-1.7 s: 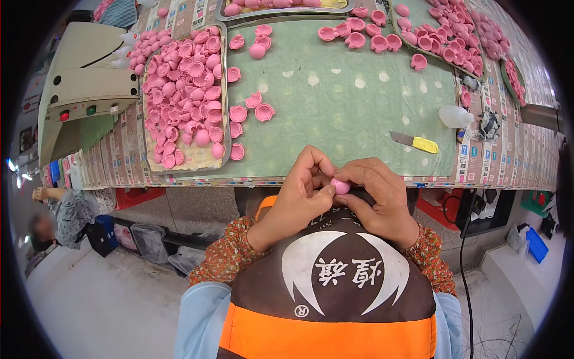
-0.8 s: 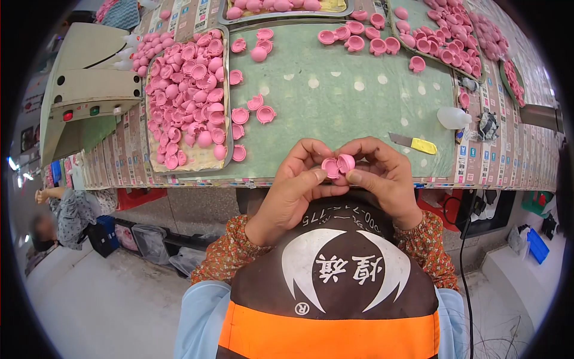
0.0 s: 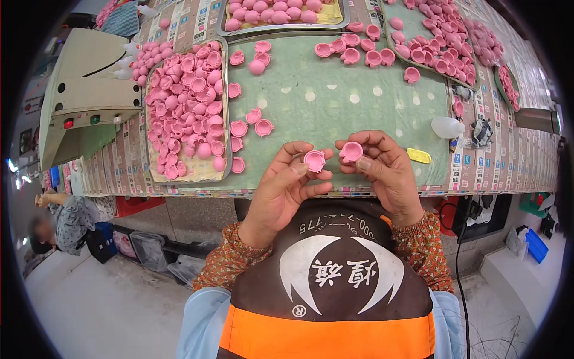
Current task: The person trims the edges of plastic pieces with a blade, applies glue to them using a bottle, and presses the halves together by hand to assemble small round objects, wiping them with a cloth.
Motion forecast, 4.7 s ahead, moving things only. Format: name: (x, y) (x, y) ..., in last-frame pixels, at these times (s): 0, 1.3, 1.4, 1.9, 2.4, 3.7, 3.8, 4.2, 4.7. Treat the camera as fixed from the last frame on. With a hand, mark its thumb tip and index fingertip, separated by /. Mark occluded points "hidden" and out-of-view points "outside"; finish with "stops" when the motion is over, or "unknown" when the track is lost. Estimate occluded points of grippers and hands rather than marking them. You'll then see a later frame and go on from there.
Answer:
pink plastic half shell: (314, 162) (328, 168) (333, 171) (523, 135) (520, 88) hidden hidden hidden hidden
pink plastic half shell: (351, 153) (362, 143) stops
yellow-handled knife: (415, 154) (415, 154) (415, 154) (415, 154) (415, 154) (415, 154) (415, 154) (415, 154) (404, 153)
left hand: (302, 164)/(308, 146) (311, 167)/(318, 151) (316, 171)/(321, 155) (301, 158)/(306, 163) (309, 163)/(315, 154) (286, 174)/(295, 191) (282, 175)/(293, 186) (287, 181)/(291, 171) (298, 179)/(302, 173)
right hand: (361, 159)/(354, 136) (336, 185)/(339, 155) (335, 188)/(339, 159) (515, 133)/(522, 132) (518, 86)/(522, 89) (447, 159)/(454, 162) (450, 153)/(462, 152) (442, 156)/(456, 148) (412, 160)/(416, 149)

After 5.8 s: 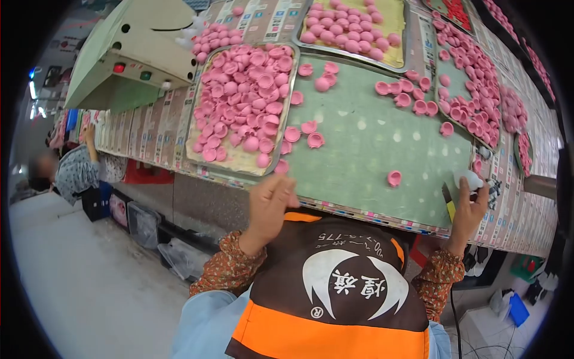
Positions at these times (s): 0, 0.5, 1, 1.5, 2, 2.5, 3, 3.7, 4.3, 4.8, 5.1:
white glue bottle: (469, 180) (401, 199) (422, 177) (461, 187) (395, 201) (398, 199) (398, 231) (387, 243) (382, 240) (383, 241) (387, 239)
pink plastic half shell: (316, 140) (316, 140) (322, 149) (321, 154) (366, 200) (354, 198) (339, 197) (344, 202) (346, 205) stops
left hand: (287, 179)/(292, 196) (304, 141)/(304, 130) (318, 151)/(329, 138) (321, 157)/(331, 145) (362, 200)/(365, 187) (347, 199)/(358, 185) (326, 186)/(352, 187) (333, 200)/(352, 188) (335, 202)/(354, 190) (337, 203)/(357, 193) (338, 201)/(358, 194)
right hand: (465, 181)/(470, 176) (390, 203)/(397, 184) (414, 173)/(418, 162) (455, 182)/(459, 174) (374, 205)/(388, 188) (383, 206)/(396, 186) (388, 240)/(402, 211) (372, 248)/(388, 231) (370, 243)/(381, 230) (372, 243)/(383, 231) (377, 241)/(389, 226)

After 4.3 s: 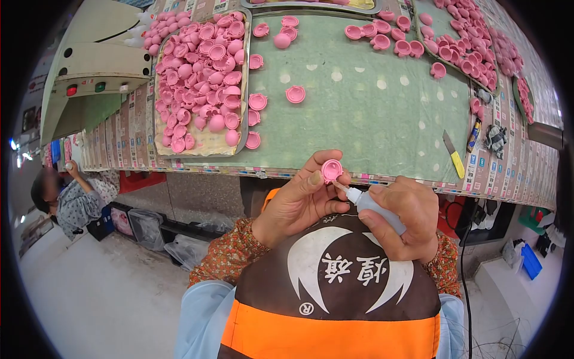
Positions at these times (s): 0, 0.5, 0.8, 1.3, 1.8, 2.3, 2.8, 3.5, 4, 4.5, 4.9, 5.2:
white glue bottle: (379, 210) (381, 210) (386, 207) (437, 147) (398, 156) (419, 209) (424, 213) (423, 207) (423, 208) (424, 210) (435, 215) (428, 201)
pink plastic half shell: (332, 171) (333, 172) (334, 171) (368, 93) stops
blue and yellow lighter: (473, 136) (473, 136) (473, 136) (473, 136) (473, 136) (488, 143) (454, 227) (442, 221) (442, 218) (445, 220) (492, 202) (474, 144)
left hand: (317, 170)/(338, 152) (319, 171)/(343, 154) (320, 169)/(345, 156) (353, 122)/(355, 101) (408, 173)/(412, 144) (420, 224)/(427, 206) (421, 225)/(426, 213) (422, 220)/(423, 206) (422, 219)/(423, 207) (423, 221)/(424, 209) (432, 227)/(439, 212) (427, 221)/(438, 201)
right hand: (365, 214)/(376, 198) (368, 213)/(379, 199) (375, 211)/(386, 192) (433, 156)/(442, 132) (442, 166)/(450, 145) (485, 148)/(490, 147) (466, 221)/(454, 216) (456, 214)/(448, 212) (454, 211)/(447, 210) (458, 213)/(450, 212) (491, 200)/(490, 193) (477, 153)/(483, 142)

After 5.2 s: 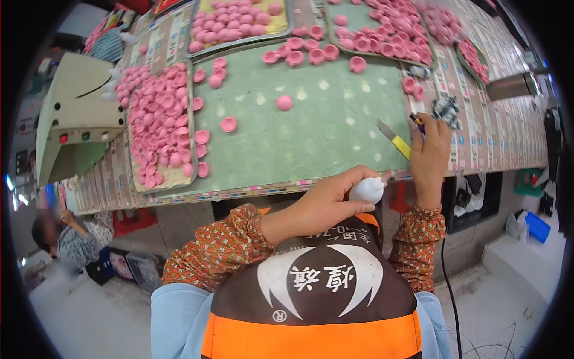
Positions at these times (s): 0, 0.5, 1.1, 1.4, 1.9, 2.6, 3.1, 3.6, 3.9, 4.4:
white glue bottle: (367, 190) (323, 156) (358, 135) (354, 137) (335, 131) (317, 146) (310, 152) (314, 152) (329, 163) (323, 201)
pink plastic half shell: (283, 103) (283, 103) (288, 110) (290, 114) (290, 130) (289, 160) (287, 166) (284, 168) (267, 169) (275, 178)
left hand: (370, 210)/(379, 187) (324, 174)/(311, 143) (284, 112)/(288, 97) (286, 116)/(284, 101) (293, 127)/(299, 131) (285, 168)/(293, 146) (278, 168)/(289, 158) (272, 171)/(284, 159) (249, 170)/(274, 154) (258, 179)/(277, 160)
right hand: (420, 129)/(423, 116) (324, 166)/(328, 144) (349, 139)/(352, 121) (339, 149)/(347, 127) (314, 139)/(327, 113) (290, 159)/(307, 140) (287, 165)/(304, 140) (300, 163)/(311, 139) (322, 173)/(328, 142) (310, 218)/(311, 184)

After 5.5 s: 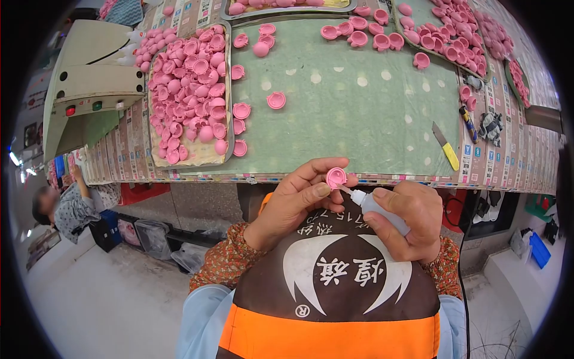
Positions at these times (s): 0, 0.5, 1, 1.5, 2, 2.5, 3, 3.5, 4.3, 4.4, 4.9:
white glue bottle: (384, 213) (386, 206) (402, 206) (390, 205) (404, 205) (396, 210) (380, 216) (386, 214) stops
pink plastic half shell: (336, 178) (336, 181) (328, 178) (330, 180) (323, 171) (321, 167) (327, 174) stops
left hand: (327, 182)/(341, 160) (328, 186)/(342, 163) (317, 179)/(338, 161) (318, 179)/(338, 164) (317, 181)/(325, 150) (311, 174)/(324, 145) (319, 183)/(331, 153) stops
right hand: (369, 218)/(377, 199) (372, 211)/(383, 192) (385, 211)/(402, 192) (376, 213)/(389, 192) (387, 212)/(407, 190) (378, 217)/(397, 195) (364, 221)/(379, 203) (367, 221)/(384, 202) stops

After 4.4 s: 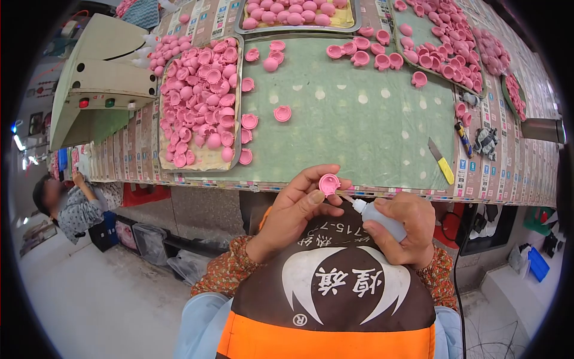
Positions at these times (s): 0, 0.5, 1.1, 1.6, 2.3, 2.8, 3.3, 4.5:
white glue bottle: (383, 221) (382, 224) (397, 210) (457, 123) (457, 113) stops
pink plastic half shell: (329, 185) (327, 184) (325, 185) (323, 184) (322, 174) (317, 172) (319, 171) (324, 173)
pink plastic half shell: (419, 79) (419, 79) (419, 79) (419, 79) (417, 78) (407, 71) (396, 101) (377, 137)
left hand: (321, 190)/(333, 165) (317, 190)/(332, 165) (316, 191)/(328, 167) (306, 184)/(337, 169) (305, 176)/(333, 159) (303, 176)/(323, 152) (302, 174)/(328, 157) (311, 177)/(330, 158)
right hand: (367, 226)/(381, 207) (366, 229)/(380, 211) (382, 221)/(399, 193) (449, 122)/(461, 109) (418, 88)/(427, 76) (408, 78)/(411, 71) (398, 104)/(399, 93) (377, 144)/(382, 128)

